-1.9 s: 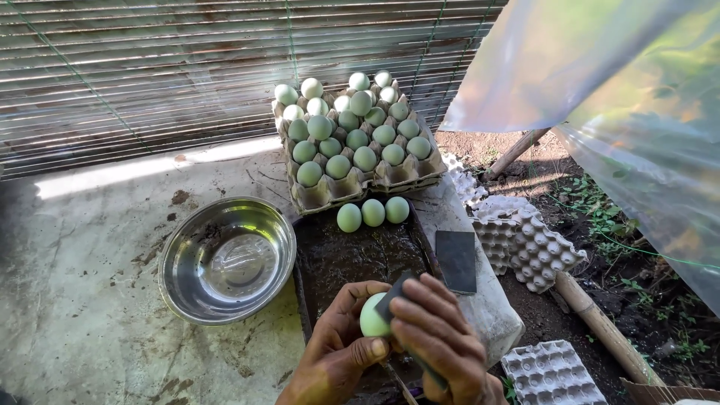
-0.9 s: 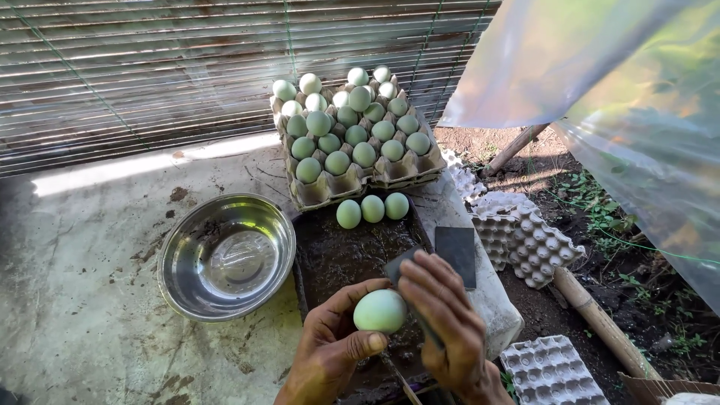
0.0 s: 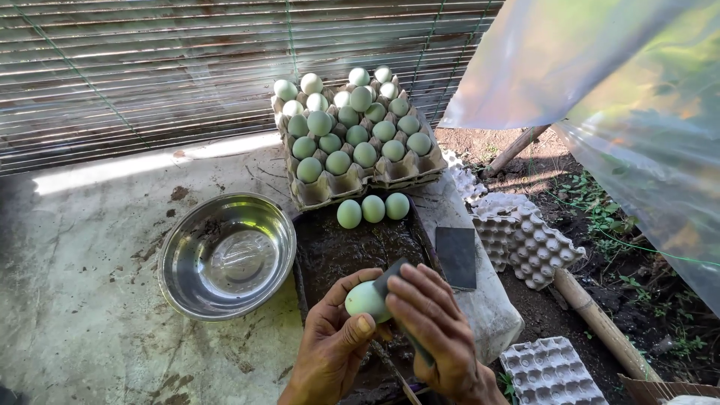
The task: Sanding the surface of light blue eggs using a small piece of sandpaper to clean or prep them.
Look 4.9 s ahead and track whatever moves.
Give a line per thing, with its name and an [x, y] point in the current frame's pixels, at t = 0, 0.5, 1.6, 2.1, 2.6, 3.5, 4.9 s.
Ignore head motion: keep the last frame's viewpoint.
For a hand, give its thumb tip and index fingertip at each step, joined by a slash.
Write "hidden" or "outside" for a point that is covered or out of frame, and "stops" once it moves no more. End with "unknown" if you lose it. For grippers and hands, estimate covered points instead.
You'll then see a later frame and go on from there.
light blue egg: [368, 303] [369, 310] [376, 317] [378, 325] [365, 321] [363, 311] [369, 301]
dark gray sandpaper piece: [399, 301] [392, 304] [402, 294] [390, 291] [388, 306] [386, 310] [381, 317]
left hand: [369, 316]/[378, 275] [384, 331]/[377, 288] [366, 323]/[388, 289] [364, 309]/[388, 295] [352, 300]/[383, 293] [352, 293]/[379, 297] [352, 292]/[378, 288]
right hand: [411, 326]/[395, 301] [404, 328]/[387, 305] [407, 313]/[391, 295] [400, 314]/[384, 293] [396, 334]/[378, 309] [396, 349]/[377, 322] [401, 359]/[377, 323]

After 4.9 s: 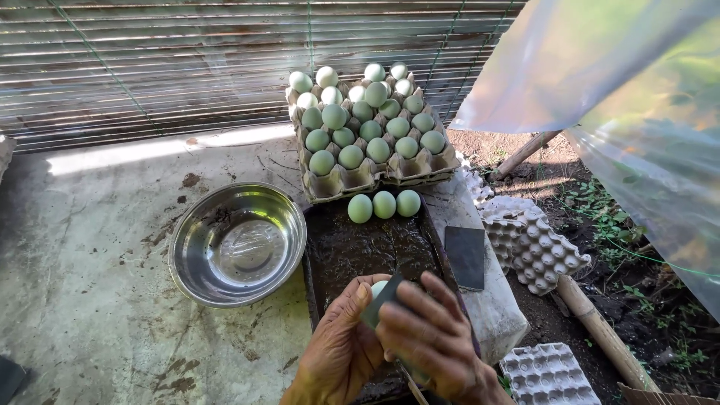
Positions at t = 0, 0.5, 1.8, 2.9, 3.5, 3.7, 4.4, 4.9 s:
light blue egg: [380, 296] [384, 303] [391, 308] [390, 308] [390, 308] [384, 312] [391, 307] [390, 302]
dark gray sandpaper piece: [393, 312] [412, 296] [420, 301] [420, 291] [416, 292] [404, 313] [415, 289] [404, 317]
left hand: [363, 286]/[389, 284] [365, 288]/[390, 266] [388, 324]/[397, 280] [370, 308]/[395, 278] [369, 307]/[394, 277] [387, 326]/[399, 283] [369, 307]/[394, 280] [372, 303]/[396, 274]
right hand: [412, 355]/[389, 318] [429, 348]/[408, 303] [427, 311]/[415, 289] [419, 320]/[412, 303] [421, 317]/[416, 304] [416, 336]/[408, 313] [428, 306]/[417, 284] [414, 366]/[399, 333]

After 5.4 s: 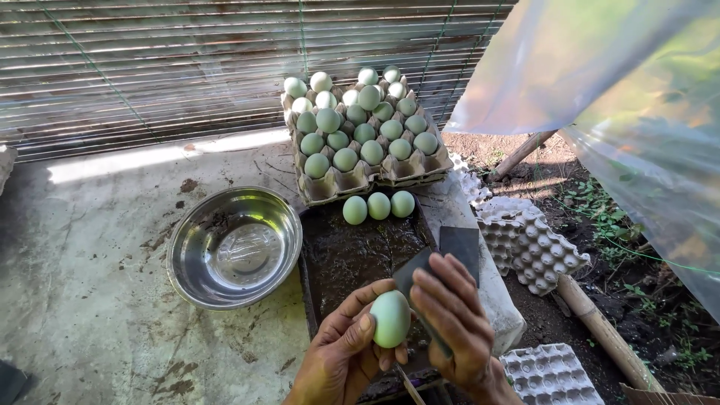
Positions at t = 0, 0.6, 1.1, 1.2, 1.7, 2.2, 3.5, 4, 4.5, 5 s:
light blue egg: [389, 318] [382, 314] [378, 304] [385, 309] [380, 301] [384, 310] [377, 306] [373, 310] stops
dark gray sandpaper piece: [419, 292] [415, 289] [397, 305] [416, 285] [392, 313] [407, 310] [390, 318] [405, 299] [397, 289] [398, 317]
left hand: [370, 316]/[393, 285] [372, 319]/[386, 290] [359, 303]/[382, 272] [363, 306]/[385, 277] [368, 309]/[383, 284] [368, 304]/[380, 290] [362, 296]/[388, 288] [353, 287]/[379, 293] [356, 291]/[381, 295] [367, 304]/[367, 280]
right hand: [429, 340]/[408, 300] [428, 305]/[411, 285] [415, 326]/[399, 306] [424, 304]/[416, 286] [407, 348]/[391, 320] [408, 354]/[404, 329] [402, 347]/[394, 330] [414, 323]/[401, 303] [410, 306]/[399, 285] [424, 330]/[405, 308]

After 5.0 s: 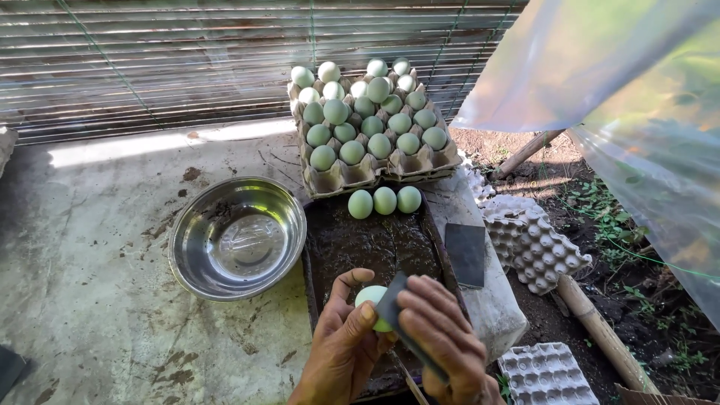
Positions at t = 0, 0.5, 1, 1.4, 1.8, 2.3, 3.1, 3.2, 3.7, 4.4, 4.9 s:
dark gray sandpaper piece: [403, 316] [431, 290] [390, 320] [398, 302] [413, 283] [389, 307] [411, 293] [392, 314] [412, 293] [392, 318] [407, 292]
left hand: [370, 302]/[371, 277] [364, 306]/[375, 266] [363, 309]/[370, 266] [363, 314]/[383, 277] [360, 310]/[381, 281] [368, 315]/[382, 277] [361, 305]/[378, 275] stops
right hand: [428, 331]/[411, 307] [438, 301]/[434, 273] [407, 360]/[390, 322] [417, 332]/[396, 312] [419, 304]/[407, 285] [406, 329]/[390, 308] [418, 324]/[404, 303] [408, 350]/[388, 323] [422, 330]/[403, 304] [401, 357]/[381, 336] [419, 333]/[402, 306]

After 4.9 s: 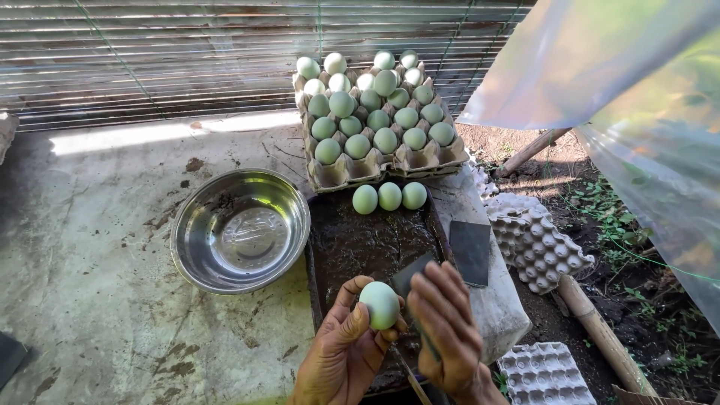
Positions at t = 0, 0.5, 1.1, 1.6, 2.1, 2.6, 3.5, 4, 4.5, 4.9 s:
light blue egg: [379, 305] [379, 304] [383, 303] [371, 294] [371, 292] [375, 299] [378, 301] [380, 296] [376, 301] [380, 295]
dark gray sandpaper piece: [414, 290] [407, 284] [413, 289] [390, 300] [401, 288] [401, 278] [403, 291] [405, 293] [406, 288] [413, 289]
left hand: [362, 306]/[370, 280] [365, 310]/[364, 281] [373, 311]/[372, 276] [362, 300]/[367, 266] [361, 297]/[363, 270] [369, 310]/[374, 268] [378, 316]/[376, 277] [368, 302]/[378, 267] [377, 312]/[376, 273] [378, 307]/[381, 273]
right hand: [424, 332]/[408, 305] [418, 309]/[406, 288] [422, 320]/[407, 297] [406, 316]/[391, 297] [410, 311]/[396, 289] [413, 300]/[398, 276] [416, 303]/[404, 279] [416, 312]/[404, 291] [416, 302]/[406, 274] [419, 301]/[411, 271]

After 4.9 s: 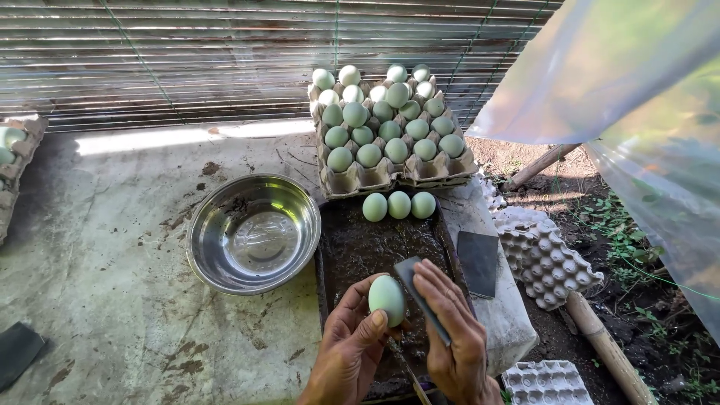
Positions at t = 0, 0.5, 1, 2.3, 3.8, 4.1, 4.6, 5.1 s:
dark gray sandpaper piece: [420, 297] [412, 295] [415, 307] [392, 302] [416, 292] [423, 288] [413, 294] [420, 299]
right hand: [425, 309]/[417, 279] [420, 310]/[412, 277] [423, 318]/[417, 288] [410, 315]/[395, 293] [427, 313]/[416, 292] [431, 303]/[422, 277] [424, 307]/[411, 281] [417, 304]/[403, 276]

